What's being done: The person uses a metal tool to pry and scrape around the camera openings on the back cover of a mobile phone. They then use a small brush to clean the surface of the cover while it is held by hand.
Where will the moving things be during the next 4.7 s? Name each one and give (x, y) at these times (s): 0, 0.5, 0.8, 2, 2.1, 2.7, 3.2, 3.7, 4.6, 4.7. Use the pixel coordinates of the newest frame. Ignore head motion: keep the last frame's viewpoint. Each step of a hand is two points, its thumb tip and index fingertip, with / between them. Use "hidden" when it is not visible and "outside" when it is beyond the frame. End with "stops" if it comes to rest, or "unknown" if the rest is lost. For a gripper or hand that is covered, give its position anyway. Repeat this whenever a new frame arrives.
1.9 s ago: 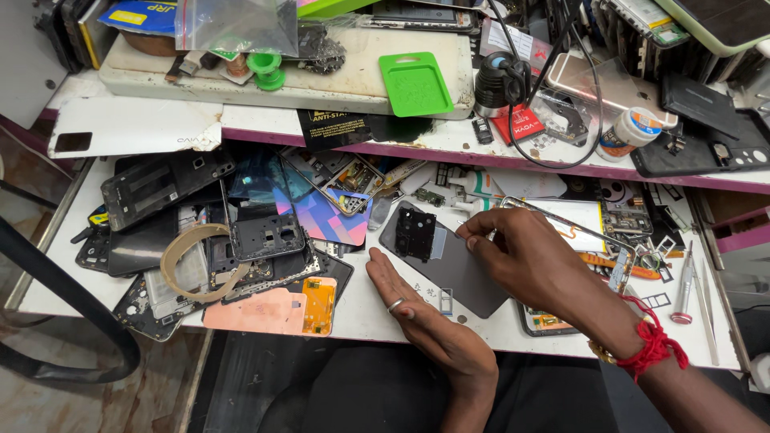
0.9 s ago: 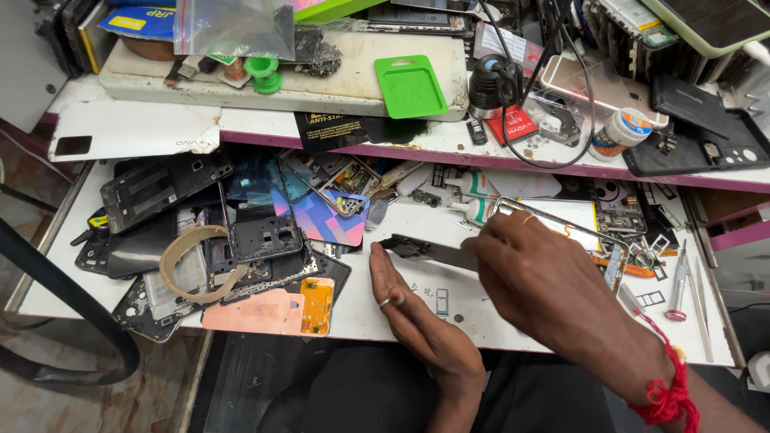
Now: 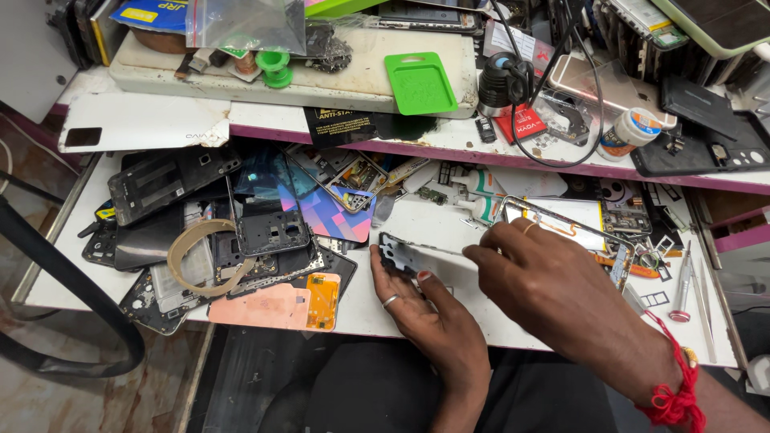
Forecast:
grey phone back cover: (433, 254) (483, 233) (492, 236) (474, 288) (492, 295) (491, 315) (532, 314) (515, 302) (472, 281) (451, 270)
small black and silver shield plate: (399, 260) (415, 264) stops
metal tweezers: (704, 309) (704, 309) (704, 309) (704, 309) (704, 309) (704, 295) outside (563, 356) hidden hidden
left hand: (425, 276)/(374, 249) (366, 284)/(367, 244) (336, 277)/(358, 244) (474, 313)/(453, 271) (455, 318)/(444, 284) (465, 337)/(467, 303) (496, 346)/(505, 294) (494, 362)/(487, 307) (407, 319)/(479, 275) (400, 316)/(470, 269)
right hand: (489, 284)/(475, 256) (529, 246)/(515, 223) (539, 240)/(526, 224) (549, 297)/(542, 274) (578, 279)/(567, 266) (739, 301)/(748, 280) outside (612, 396)/(604, 358) (555, 387)/(563, 388) (554, 388)/(562, 388)

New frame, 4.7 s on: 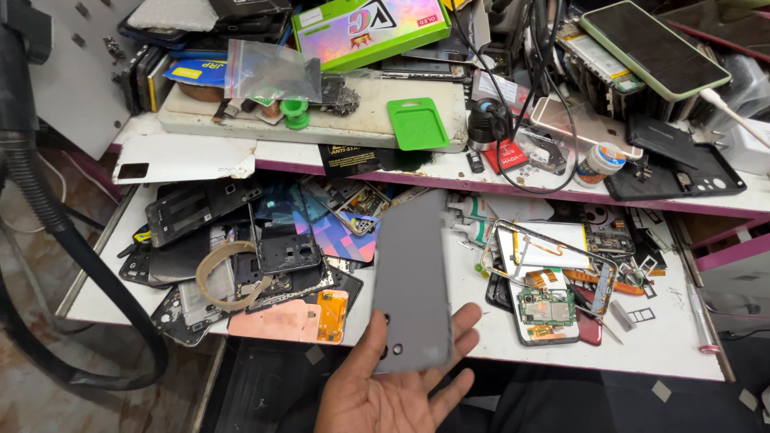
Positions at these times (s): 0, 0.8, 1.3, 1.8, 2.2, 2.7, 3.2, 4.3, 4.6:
grey phone back cover: (413, 283) (487, 340) (373, 272) (379, 287) (392, 292) (436, 340) (446, 345) (443, 348) (451, 349)
metal tweezers: hidden (567, 376) (440, 404) (520, 387) (572, 327) hidden hidden (519, 361) (534, 361)
left hand: (372, 316)/(429, 283) (472, 376)/(474, 364) (373, 279)/(380, 286) (376, 285)/(384, 298) (390, 294)/(395, 302) (441, 370)/(443, 314) (450, 358)/(448, 315) (452, 351)/(459, 315) (470, 338)/(471, 324)
right hand: (517, 396)/(525, 397) (526, 378)/(535, 387) (450, 419)/(440, 387) (493, 417)/(490, 429) (513, 337)/(508, 341) (535, 357)/(522, 323) (548, 384)/(536, 353) (544, 381)/(516, 344) (533, 378)/(509, 345)

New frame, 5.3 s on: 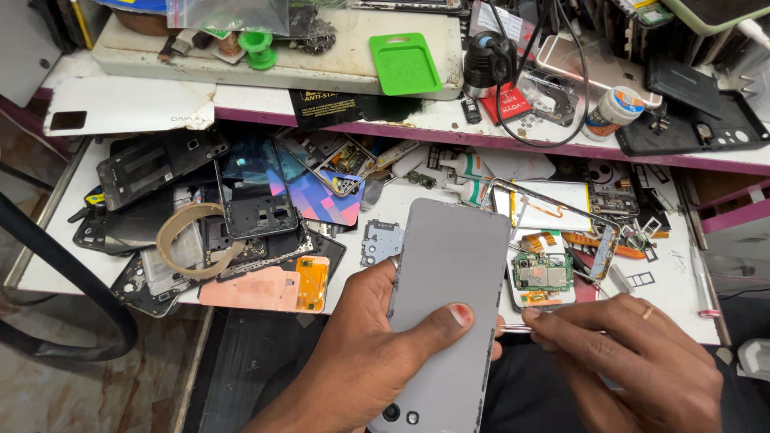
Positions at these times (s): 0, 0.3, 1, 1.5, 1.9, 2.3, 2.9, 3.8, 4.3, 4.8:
grey phone back cover: (444, 319) (437, 318) (430, 320) (423, 322) (426, 326) (424, 325) (421, 322) stops
metal tweezers: (520, 330) (515, 328) (498, 322) (491, 322) (501, 328) (497, 330) (496, 328) (495, 329) (499, 328) (507, 333)
left hand: (464, 308)/(466, 287) (464, 306)/(467, 288) (451, 302)/(457, 285) (442, 304)/(448, 288) (446, 308)/(448, 297) (445, 308)/(451, 294) (442, 307)/(445, 291) stops
right hand: (548, 344)/(537, 309) (544, 342)/(529, 310) (532, 337)/(509, 304) (533, 344)/(511, 314) (529, 344)/(525, 325) (520, 355)/(515, 326) (524, 352)/(517, 325) (524, 350)/(519, 325) (531, 350)/(522, 321) (527, 352)/(520, 314)

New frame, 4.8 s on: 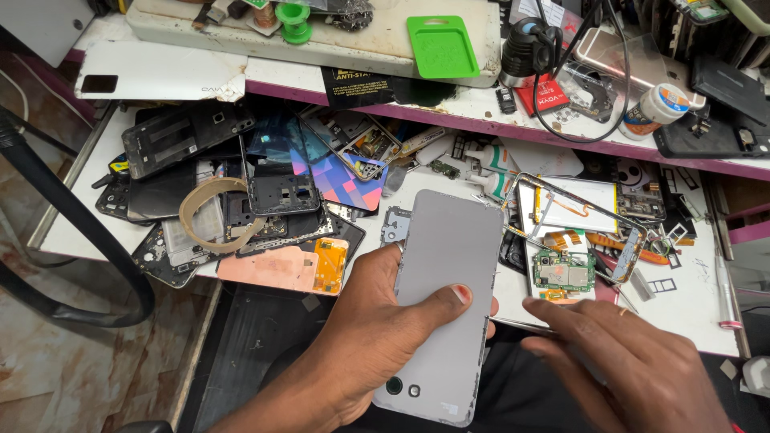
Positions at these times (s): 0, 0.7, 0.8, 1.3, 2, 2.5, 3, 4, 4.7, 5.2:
metal tweezers: (525, 328) (514, 325) (522, 327) (517, 327) (526, 332) (517, 331) (509, 331) (525, 340) (507, 334) (512, 337)
right hand: (544, 349)/(540, 311) (541, 349)/(536, 318) (540, 352)/(537, 318) (546, 352)/(538, 319) (539, 352)/(537, 314) (540, 353)/(540, 323) (538, 352)/(539, 325) (528, 359)/(535, 326) (538, 358)/(534, 328) (531, 357)/(527, 323)

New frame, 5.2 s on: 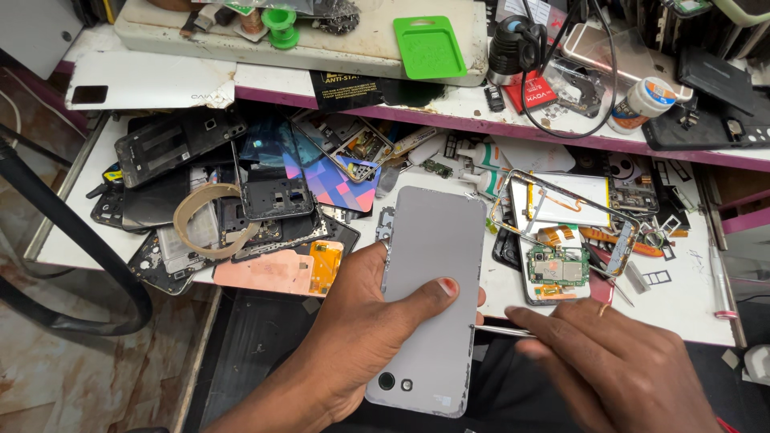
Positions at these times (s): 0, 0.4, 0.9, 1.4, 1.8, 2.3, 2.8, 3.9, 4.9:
metal tweezers: (508, 332) (503, 332) (500, 333) (505, 337) (502, 336) (510, 342) (507, 343) (493, 341) (491, 343)
right hand: (528, 352)/(522, 318) (534, 357)/(522, 323) (531, 357)/(523, 323) (524, 357)/(519, 326) (520, 356)/(516, 326) (521, 361)/(515, 326) (515, 363)/(524, 339) (521, 360)/(520, 339) (520, 364)/(518, 342)

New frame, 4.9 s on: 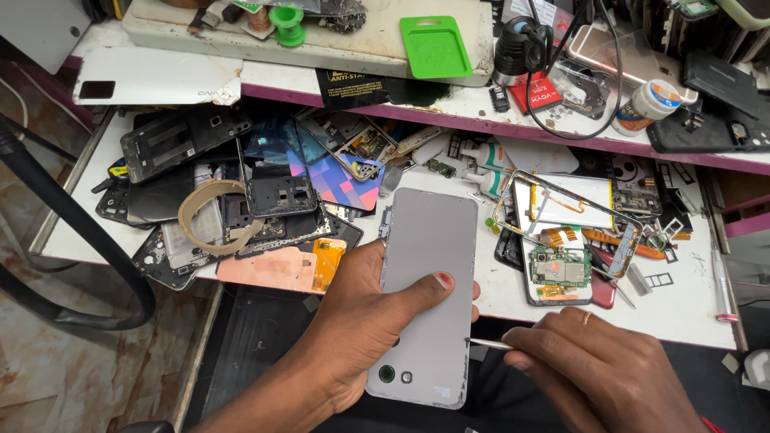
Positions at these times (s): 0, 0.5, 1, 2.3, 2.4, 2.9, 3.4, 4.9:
grey phone back cover: (423, 297) (424, 296) (421, 293) (429, 305) (430, 305) (433, 309) (430, 311) (438, 317)
left hand: (449, 276)/(452, 268) (449, 276)/(450, 265) (445, 272)/(446, 261) (455, 287)/(457, 273) (456, 286)/(458, 274) (457, 291)/(462, 278) (456, 292)/(459, 276) (456, 267)/(468, 287)
right hand: (522, 365)/(521, 344) (521, 364)/(516, 344) (519, 365)/(515, 347) (559, 328)/(550, 329) (555, 330)/(546, 330) (539, 335)/(536, 335) (548, 326)/(544, 333) (562, 296)/(549, 274)

